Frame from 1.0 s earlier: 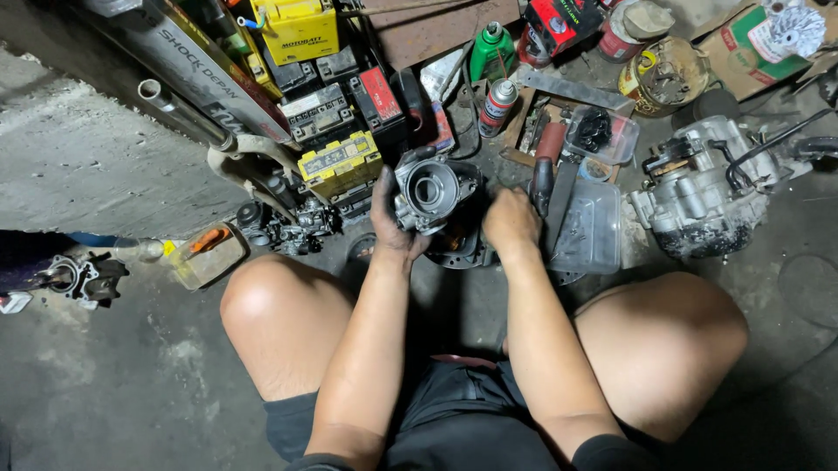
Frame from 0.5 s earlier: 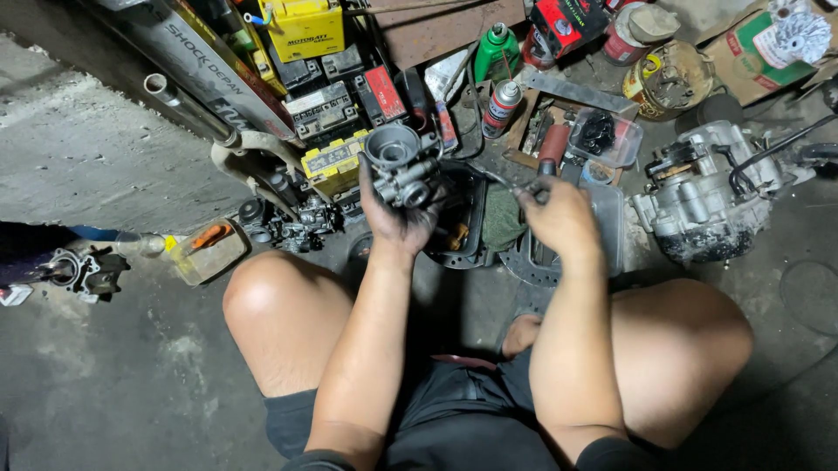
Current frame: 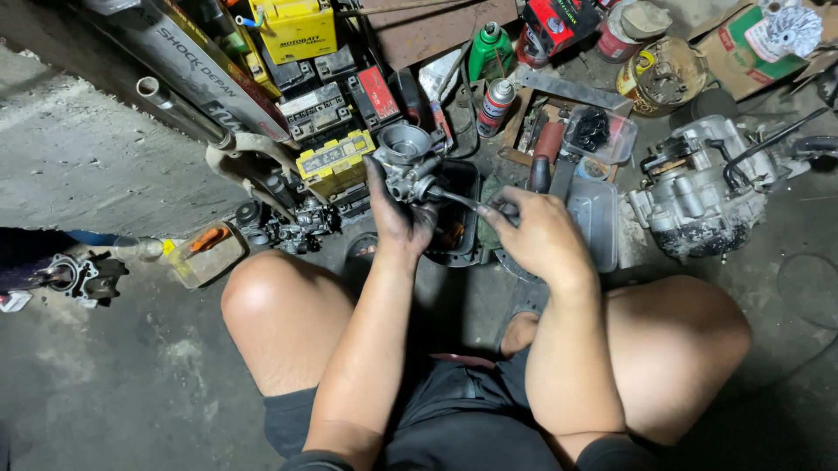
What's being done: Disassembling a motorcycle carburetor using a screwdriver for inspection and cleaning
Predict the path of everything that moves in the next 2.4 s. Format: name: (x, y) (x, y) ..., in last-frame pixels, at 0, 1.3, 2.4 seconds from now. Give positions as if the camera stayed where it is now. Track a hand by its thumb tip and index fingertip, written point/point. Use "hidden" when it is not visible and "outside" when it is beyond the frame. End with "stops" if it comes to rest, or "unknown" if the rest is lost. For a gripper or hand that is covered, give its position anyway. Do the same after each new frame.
left hand: (365, 153)/(414, 149) (372, 157)/(374, 158) (386, 166)/(389, 165)

